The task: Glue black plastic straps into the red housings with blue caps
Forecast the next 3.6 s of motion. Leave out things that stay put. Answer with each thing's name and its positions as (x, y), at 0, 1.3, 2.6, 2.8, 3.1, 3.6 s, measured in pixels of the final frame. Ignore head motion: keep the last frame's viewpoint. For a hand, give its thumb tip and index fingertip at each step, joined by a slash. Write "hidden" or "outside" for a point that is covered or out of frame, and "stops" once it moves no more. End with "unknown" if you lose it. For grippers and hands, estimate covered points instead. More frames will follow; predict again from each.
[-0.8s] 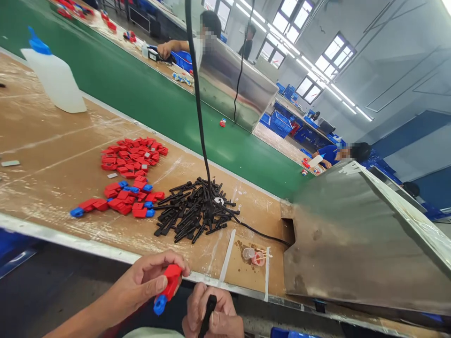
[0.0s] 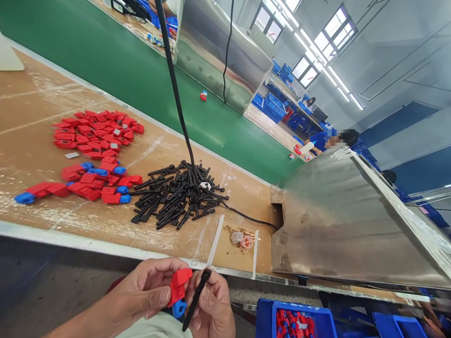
red housing with blue cap: hidden (185, 275) (184, 277) (184, 278) (184, 280) (192, 284)
black plastic strap: (197, 298) (194, 292) (183, 300) (182, 301) (182, 303) (177, 322)
right hand: (201, 293)/(189, 292) (194, 298)/(193, 303) (181, 301)/(183, 309) (182, 301)/(182, 311) (181, 304)/(183, 313) (205, 315)/(197, 275)

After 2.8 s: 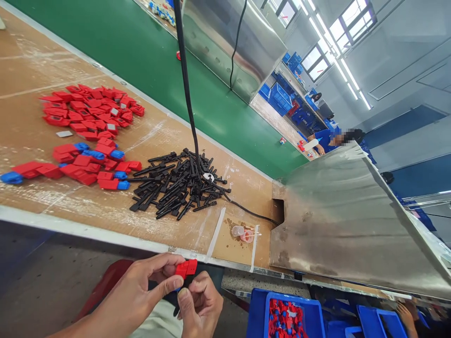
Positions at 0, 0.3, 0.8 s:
red housing with blue cap: (185, 269) (185, 272) (193, 278)
black plastic strap: (182, 291) (182, 293) (178, 315)
left hand: (185, 273)/(187, 267) (189, 273)/(190, 269) (196, 269)/(195, 275)
right hand: (183, 292)/(182, 301) (181, 296)/(183, 303) (207, 311)/(198, 267)

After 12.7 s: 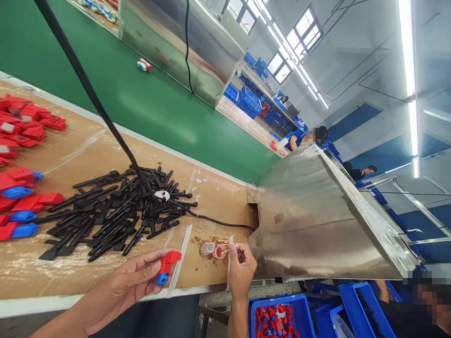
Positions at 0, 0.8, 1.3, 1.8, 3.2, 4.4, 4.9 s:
red housing with blue cap: (168, 265) (157, 252) stops
wooden glue swab: (226, 251) (224, 246) (225, 249) (227, 248) (209, 293) (235, 254) (225, 250)
left hand: (165, 261)/(173, 253) (149, 251)/(157, 248) (134, 229)/(143, 227) unknown
right hand: (232, 244)/(227, 252) (226, 241)/(222, 247) (228, 242)/(223, 249) (230, 243)/(224, 247) (215, 296)/(206, 296) (240, 254)/(234, 257) (229, 249)/(222, 251)

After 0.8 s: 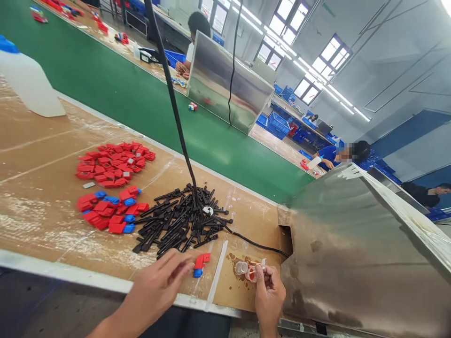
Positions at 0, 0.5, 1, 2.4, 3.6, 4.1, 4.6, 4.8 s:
black plastic strap: hidden hidden hidden (219, 328) (212, 325) (213, 324) (221, 318) (223, 316)
wooden glue swab: (256, 270) (257, 274) (258, 273) (244, 317) (268, 281) (256, 275) (259, 277) (256, 280)
left hand: (193, 262)/(198, 260) (184, 240)/(189, 239) unknown
right hand: (257, 265)/(253, 271) (259, 266)/(253, 274) (261, 268)/(255, 272) (250, 324)/(240, 322) (273, 283)/(265, 285) (260, 275)/(253, 276) (265, 278)/(258, 283) (262, 280)/(254, 282)

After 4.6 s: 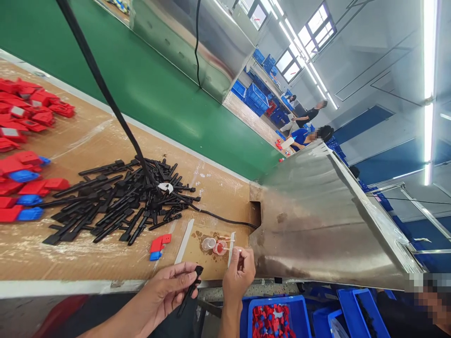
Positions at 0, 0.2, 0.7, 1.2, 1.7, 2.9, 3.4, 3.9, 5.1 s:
red housing with blue cap: (159, 245) (159, 245) (159, 245) (159, 245) (159, 245) (159, 245) (159, 245) (159, 245) (168, 245)
black plastic strap: (185, 293) (189, 290) (196, 288) (194, 291) (189, 290) (182, 298) (145, 299) (101, 299) (172, 317)
wooden glue swab: (229, 249) (226, 251) (232, 256) (217, 269) (207, 278) (227, 248) stops
right hand: (235, 248)/(228, 253) (232, 250)/(224, 253) (244, 252)/(235, 266) (224, 267)/(216, 274) (215, 281)/(205, 282) (229, 248)/(222, 247) (189, 266)/(189, 265) (158, 250)/(172, 250) (175, 337)/(149, 319)

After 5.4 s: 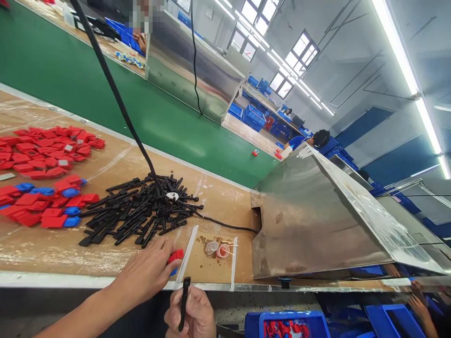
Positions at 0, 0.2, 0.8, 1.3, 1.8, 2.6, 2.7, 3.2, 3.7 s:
red housing with blue cap: (175, 259) (175, 261) (168, 273) (166, 280) (167, 281) (168, 287) (169, 285) (167, 286) (173, 282)
black plastic strap: (184, 303) (189, 298) (184, 309) (177, 315) (178, 310) (174, 309) (174, 308) (166, 309) (173, 308)
left hand: (171, 255)/(173, 260) (178, 257)/(174, 261) (165, 271)/(177, 265) (168, 270)/(176, 274) (168, 274)/(174, 281) (168, 284)/(173, 283) (167, 283)/(172, 281) (168, 289)/(173, 281) (173, 280)/(182, 279)
right hand: (191, 301)/(172, 303) (195, 295)/(180, 301) (188, 306)/(179, 301) (176, 320)/(179, 295) (177, 312)/(188, 289) (170, 314)/(181, 294) (170, 312)/(179, 296) (165, 315)/(164, 305) (172, 310)/(182, 289)

